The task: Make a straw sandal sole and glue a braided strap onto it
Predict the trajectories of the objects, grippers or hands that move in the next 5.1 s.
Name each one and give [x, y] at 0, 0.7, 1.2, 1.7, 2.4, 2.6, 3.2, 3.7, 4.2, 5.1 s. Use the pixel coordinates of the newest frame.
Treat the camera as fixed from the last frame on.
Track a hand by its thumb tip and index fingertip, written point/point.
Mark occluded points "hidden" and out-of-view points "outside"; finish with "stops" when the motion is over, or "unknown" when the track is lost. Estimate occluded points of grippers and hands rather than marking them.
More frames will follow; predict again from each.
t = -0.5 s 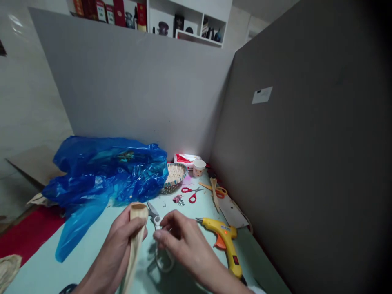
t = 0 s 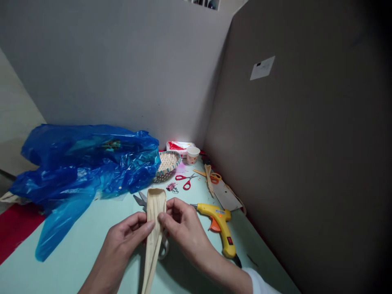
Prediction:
pale corn husk strip: [154, 225] [153, 227] [154, 231] [156, 232] [153, 232] [154, 235] [155, 235] [157, 231] [148, 226] [150, 230]
left hand: [159, 220]/[158, 220] [156, 221]/[153, 215] [158, 234]/[156, 224] [155, 234]/[157, 230] [157, 232]/[153, 220] [160, 236]/[154, 219] [155, 232]/[165, 212] [157, 223]/[153, 220] [156, 216]/[151, 216] [165, 227]/[158, 221]
right hand: [159, 215]/[162, 217] [155, 230]/[156, 225] [155, 236]/[155, 226] [151, 235]/[156, 230] [153, 236]/[154, 229] unknown

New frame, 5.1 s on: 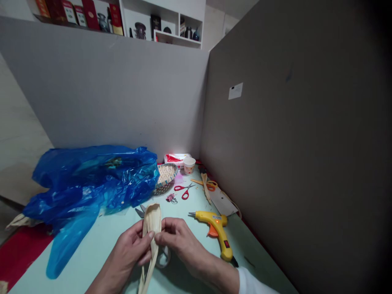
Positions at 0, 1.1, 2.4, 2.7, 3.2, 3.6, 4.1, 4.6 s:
pale corn husk strip: [151, 238] [149, 240] [141, 235] [120, 216] [154, 232] [158, 227] [166, 234] [184, 219]
left hand: [164, 233]/[159, 230] [158, 234]/[159, 233] [137, 212]/[134, 222] [110, 187]/[111, 193] [162, 209]/[163, 217] [166, 209]/[166, 219] [169, 212]/[164, 211] [180, 232]/[173, 234]
right hand: [154, 239]/[154, 240] [152, 243]/[152, 242] [148, 253]/[152, 250] [143, 276]/[141, 286] [152, 227]/[157, 216] [153, 228]/[157, 216] [159, 223]/[158, 219] [178, 195]/[181, 198]

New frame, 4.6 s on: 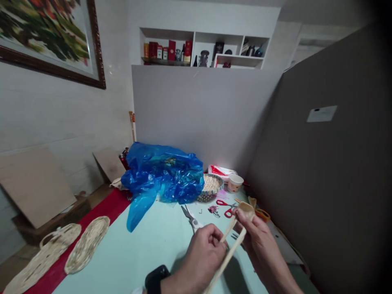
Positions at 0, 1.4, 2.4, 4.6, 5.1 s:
pale corn husk strip: [238, 235] [210, 243] [213, 244] hidden [190, 257]
left hand: [232, 247]/[224, 244] [220, 230]/[208, 224] [219, 228]/[218, 236] unknown
right hand: [236, 208]/[234, 213] [212, 235]/[207, 230] [217, 224]/[220, 237] [205, 243]/[210, 251] [207, 255]/[206, 255]

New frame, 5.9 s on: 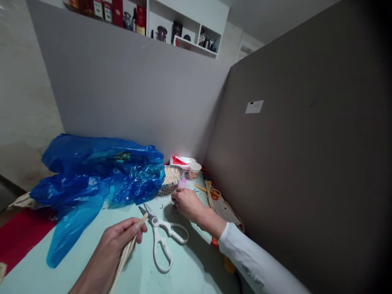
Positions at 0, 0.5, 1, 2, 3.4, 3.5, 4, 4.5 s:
pale corn husk strip: [131, 242] [133, 247] [137, 250] [139, 256] [149, 263] [149, 253] [150, 236] [148, 245]
pink binder clip: [175, 201] [163, 225] [158, 233] [161, 228] [160, 230] [160, 219] [160, 206] [159, 208]
left hand: [145, 221]/[144, 230] [146, 223]/[148, 224] [151, 227]/[147, 240] [154, 232]/[150, 251] [164, 234]/[162, 245] [164, 222]/[162, 233] [164, 208]/[163, 211] [163, 214]/[163, 219]
right hand: [169, 205]/[169, 198] [164, 213]/[167, 216] [163, 228]/[158, 227] [166, 221]/[168, 226] [160, 219]/[160, 223] [159, 209]/[160, 215] [159, 202]/[162, 198] [163, 223]/[165, 219]

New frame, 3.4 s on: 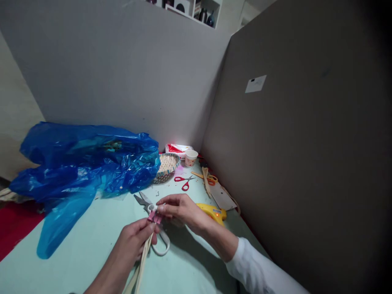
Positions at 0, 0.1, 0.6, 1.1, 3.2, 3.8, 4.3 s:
pale corn husk strip: [145, 248] [145, 239] [148, 222] [145, 231] [160, 232] [156, 231] [158, 230]
pink binder clip: [155, 217] [155, 206] [157, 194] [156, 196] [160, 198] stops
left hand: [160, 220]/[159, 231] [160, 209]/[158, 220] [160, 196]/[160, 199] [159, 201]/[160, 206] [162, 206]/[161, 204] [162, 214]/[158, 213] [164, 217]/[158, 224]
right hand: [154, 207]/[155, 211] [154, 196]/[156, 202] [155, 190]/[158, 186] [160, 210]/[162, 206] [163, 216]/[166, 219] [157, 206]/[160, 206] [156, 205]/[159, 203]

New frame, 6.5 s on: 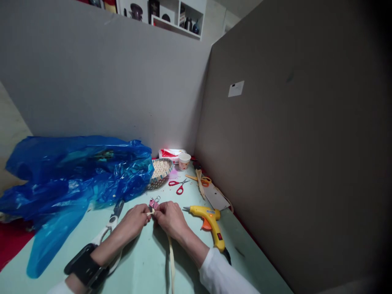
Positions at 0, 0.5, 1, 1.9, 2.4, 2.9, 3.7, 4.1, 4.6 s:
pale corn husk strip: [168, 237] [161, 234] [152, 220] [146, 234] [143, 236] [151, 219] [154, 226] [160, 225] [159, 230]
left hand: [155, 214]/[153, 211] [156, 210]/[154, 209] [155, 213]/[154, 212] [157, 216]/[156, 214] [155, 214]/[153, 211] [157, 223]/[152, 226] [153, 220]/[145, 225] [157, 220]/[154, 219] [156, 212]/[154, 208]
right hand: [151, 213]/[154, 212] [157, 220]/[160, 220] [142, 239]/[146, 237] [148, 218]/[153, 214] [148, 216]/[152, 214] [150, 214]/[153, 210] [148, 214]/[150, 211] [150, 213]/[152, 210] [154, 219]/[157, 214]

